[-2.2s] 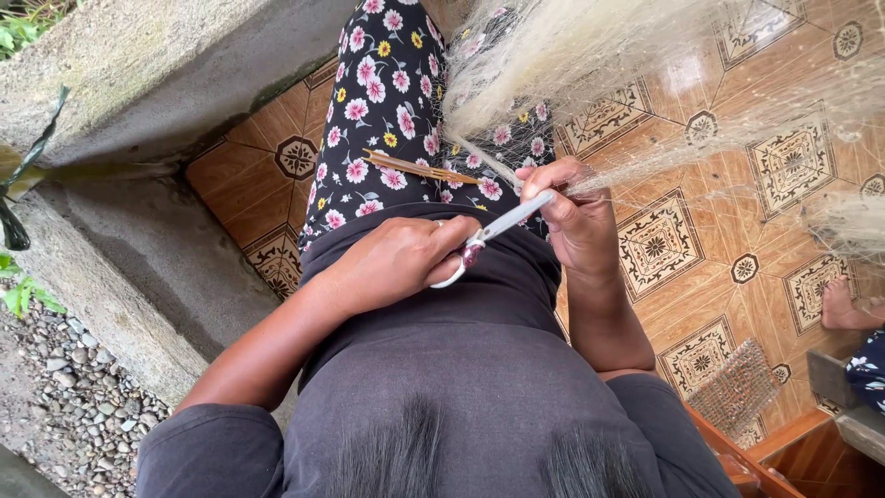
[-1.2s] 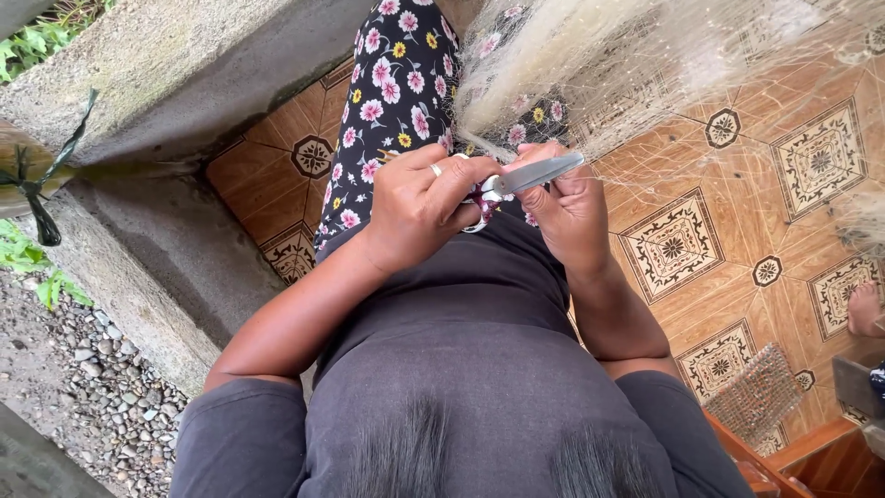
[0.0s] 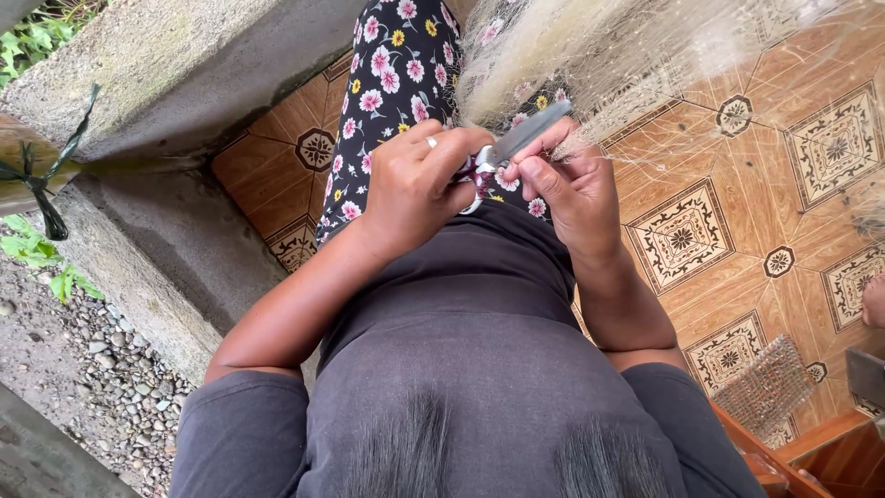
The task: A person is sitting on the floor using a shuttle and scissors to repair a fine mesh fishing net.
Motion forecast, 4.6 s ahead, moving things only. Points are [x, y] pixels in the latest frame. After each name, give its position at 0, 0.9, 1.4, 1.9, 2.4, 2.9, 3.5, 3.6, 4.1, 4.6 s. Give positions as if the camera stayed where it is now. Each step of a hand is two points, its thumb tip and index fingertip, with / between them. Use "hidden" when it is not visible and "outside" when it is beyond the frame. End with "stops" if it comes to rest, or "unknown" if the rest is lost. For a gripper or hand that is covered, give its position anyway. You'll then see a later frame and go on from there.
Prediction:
white-handled scissors: [498, 154] [477, 191] [477, 193] [480, 199] [485, 205] [454, 194] [486, 141] [480, 138] [449, 121] [464, 126]
fine mesh fishing net: [581, 58] [577, 59] [572, 59] [571, 56] [569, 56] [572, 57] [573, 52] [576, 48] [567, 41] [575, 27]
left hand: [474, 164]/[488, 144] [460, 200]/[464, 178] [460, 206]/[467, 185] [470, 215]/[475, 191] [498, 229]/[492, 214] [479, 214]/[463, 202] [501, 165]/[484, 166] [497, 161]/[481, 165] [477, 146]/[469, 147] [485, 149]/[476, 149]
right hand: [523, 158]/[518, 159] [534, 153]/[533, 150] [527, 157]/[529, 154] [524, 159]/[527, 157] [517, 163]/[520, 160] [529, 158]/[527, 155] [512, 165]/[512, 156] [512, 161]/[534, 132] [505, 186]/[499, 192] [500, 141]/[481, 119]

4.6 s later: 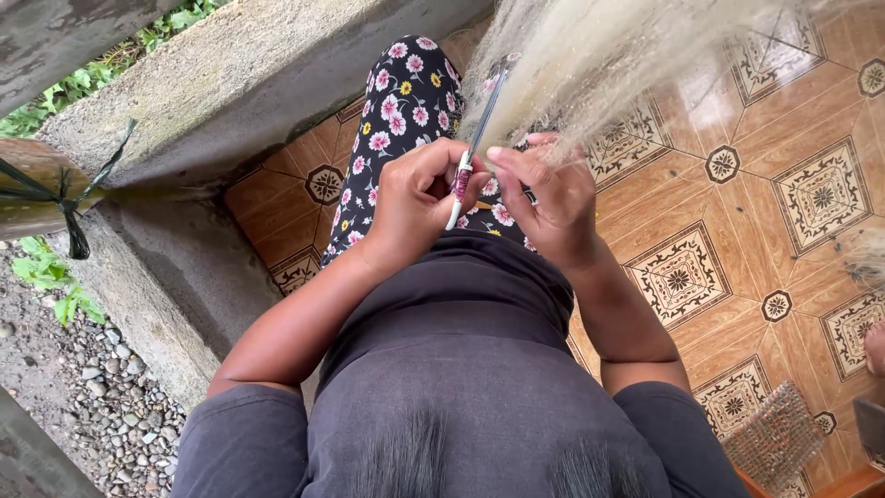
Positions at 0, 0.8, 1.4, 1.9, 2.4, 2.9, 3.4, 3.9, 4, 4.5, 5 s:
white-handled scissors: [470, 154] [480, 148] [474, 200] [491, 190] [488, 190] [484, 193] [474, 202] [434, 239] [432, 253] [472, 246] [473, 238]
wooden netting shuttle: [486, 195] [486, 195] [486, 195] [486, 195] [486, 195] [486, 195] [486, 195] [486, 195] [486, 195] [486, 195] [465, 187]
fine mesh fishing net: [567, 69] [559, 74] [555, 78] [560, 84] [561, 76] [558, 76] [563, 77] [544, 90] [544, 87] [558, 88] [567, 83]
left hand: [489, 173]/[481, 174] [497, 166]/[482, 164] [465, 212]/[462, 184] [477, 211]/[470, 178] [475, 209]/[470, 181] [468, 204]/[468, 182] [473, 209]/[467, 197] [411, 261]/[404, 244] [406, 268]/[410, 253] [443, 247]/[455, 239] [440, 198]/[437, 182]
right hand: [502, 167]/[486, 147] [513, 155]/[508, 158] [530, 163]/[525, 168] [516, 174]/[517, 181] [517, 176]/[516, 178] [518, 175]/[517, 179] [519, 172]/[515, 177] [552, 141]/[555, 133] [555, 143]/[560, 131] [586, 159]/[591, 159] [590, 173]/[586, 177]

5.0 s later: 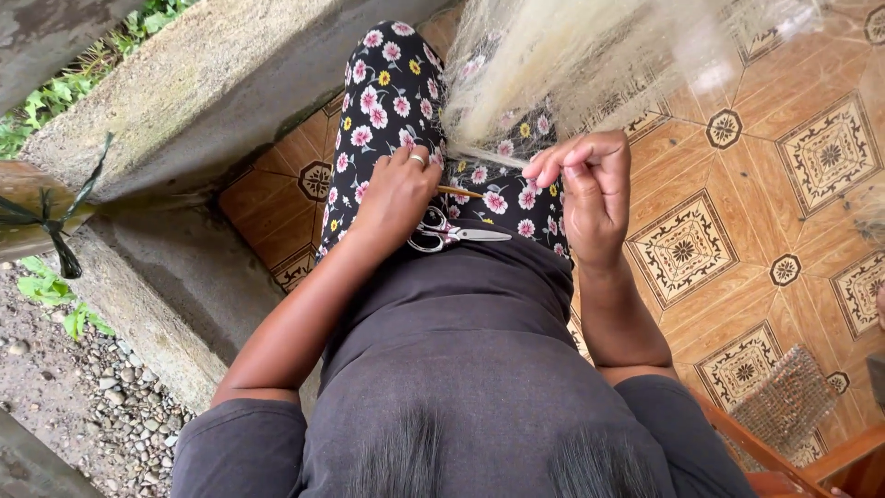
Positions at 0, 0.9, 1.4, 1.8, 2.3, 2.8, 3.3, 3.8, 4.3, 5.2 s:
wooden netting shuttle: [440, 188] [460, 103] [434, 105] [491, 150] [481, 141] [469, 146] [468, 154] [453, 153] [438, 175] [461, 132]
fine mesh fishing net: [546, 66] [558, 83] [562, 86] [559, 83] [559, 92] [553, 92] [550, 92] [542, 91] [538, 92] [559, 89]
left hand: [432, 191]/[428, 175] [501, 126]/[489, 127] [483, 135]/[468, 99] [511, 158]/[525, 130] [504, 158]/[501, 161] [489, 159]/[489, 165] [488, 167]/[491, 173] [478, 160]/[493, 152] [432, 188]/[425, 169] [499, 157]/[495, 148]
right hand: [577, 160]/[573, 165] [556, 169]/[562, 169] [558, 175]/[572, 170] [577, 183]/[585, 189] [581, 174]/[589, 179] [575, 173]/[557, 187] [567, 173]/[539, 168] [574, 174]/[550, 181] [575, 173]/[558, 195] [551, 187]/[535, 213]

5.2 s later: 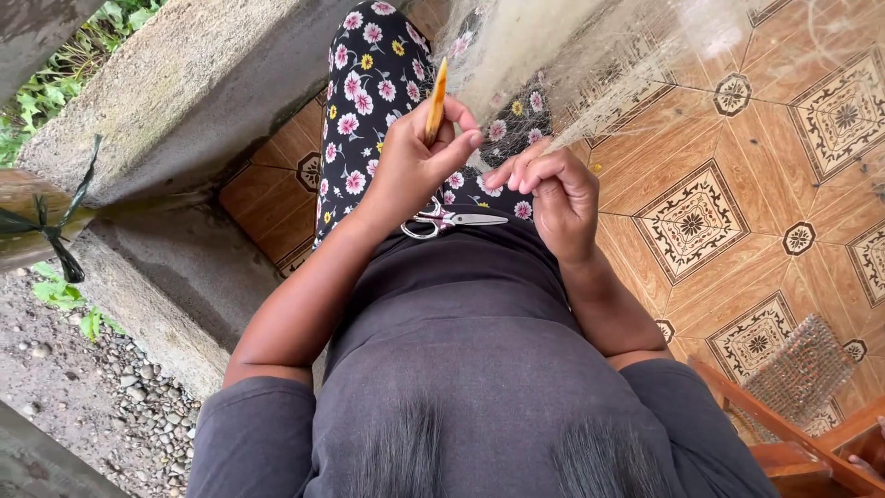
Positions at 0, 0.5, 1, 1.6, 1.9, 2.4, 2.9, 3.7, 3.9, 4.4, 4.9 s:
wooden netting shuttle: [434, 111] [400, 115] [408, 127] [412, 143] [413, 146] [401, 151] [415, 146] [439, 112] [451, 130] [489, 145] [492, 143]
fine mesh fishing net: [539, 62] [533, 61] [528, 58] [535, 52] [532, 45] [537, 52] [533, 52] [538, 54] [535, 51] [553, 44] [559, 36]
left hand: [483, 138]/[478, 128] [441, 136]/[439, 133] [451, 146]/[445, 142] [451, 157]/[445, 156] [447, 158]/[441, 157] [438, 158]/[431, 159] [451, 158]/[444, 157] [469, 138]/[466, 142] [494, 157]/[491, 141] [519, 171]/[513, 161] [520, 157]/[514, 154]
right hand: [538, 165]/[523, 193] [554, 156]/[533, 174] [549, 166]/[526, 152] [544, 155]/[525, 120] [548, 152]/[555, 139] [555, 144]/[530, 154] [551, 146]/[569, 133] [559, 134]/[547, 131] [544, 148]/[529, 151] [538, 162]/[525, 157] [549, 150]/[533, 146]

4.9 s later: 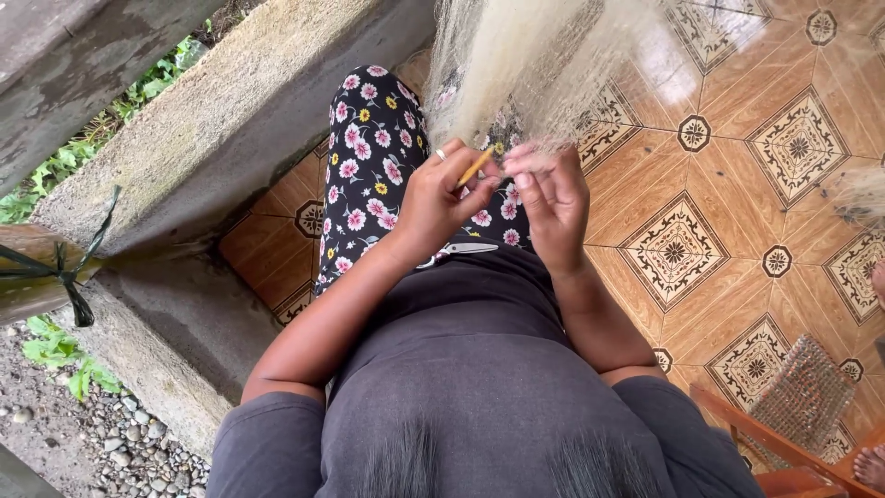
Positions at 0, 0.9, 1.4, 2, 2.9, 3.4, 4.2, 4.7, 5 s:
wooden netting shuttle: [473, 169] [384, 131] [385, 138] [385, 168] [383, 171] [399, 177] [323, 150] [461, 193] [470, 192]
fine mesh fishing net: [523, 76] [498, 94] [501, 91] [501, 91] [500, 89] [514, 79] [507, 75] [509, 86] [508, 85]
left hand: [499, 180]/[493, 177] [416, 137]/[422, 138] [418, 147]/[423, 154] [418, 179]/[423, 185] [416, 178]/[421, 184] [430, 184]/[434, 192] [353, 147]/[363, 124] [457, 198]/[457, 173] [451, 190]/[455, 189]
right hand: [523, 171]/[510, 170] [532, 174]/[578, 128] [516, 182]/[503, 200] [521, 174]/[501, 156] [517, 174]/[497, 170] [503, 176]/[489, 158] [512, 176]/[511, 174] [503, 186]/[504, 182] [505, 191]/[501, 185]

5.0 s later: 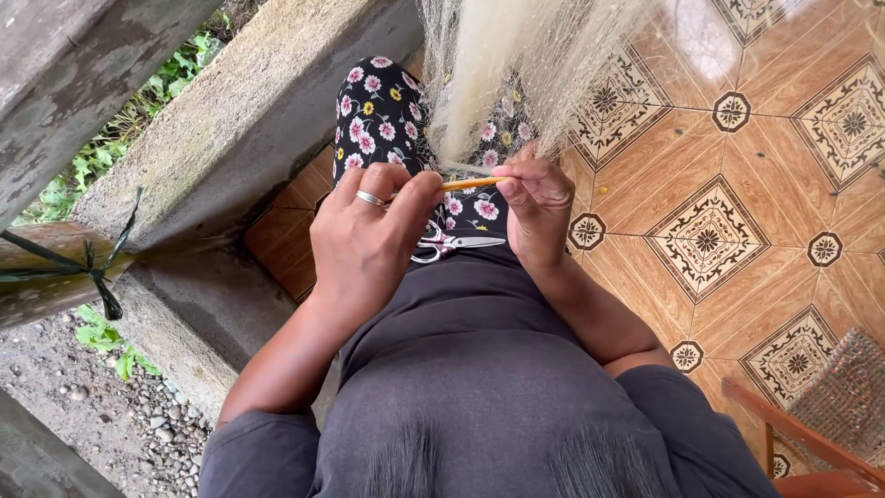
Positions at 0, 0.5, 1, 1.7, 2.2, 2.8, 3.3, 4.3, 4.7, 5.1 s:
wooden netting shuttle: [454, 185] [449, 134] [433, 147] [481, 178] [470, 177] [466, 180] [481, 187] [520, 282] [518, 283] [509, 268]
left hand: [434, 184]/[439, 183] [496, 165]/[488, 140] [472, 164]/[465, 170] [461, 177]/[466, 150] [426, 177]/[457, 162] [446, 172]/[445, 173] [485, 178]/[516, 168] [537, 296]/[557, 299] [525, 295]/[546, 278] [514, 273]/[524, 246]
right hand: [500, 182]/[498, 176] [512, 176]/[505, 164] [517, 167]/[510, 153] [517, 163]/[518, 160] [505, 172]/[512, 169] [492, 183]/[500, 179] [481, 197]/[489, 185] [504, 183]/[494, 181] [529, 171]/[492, 170] [521, 164]/[483, 158]

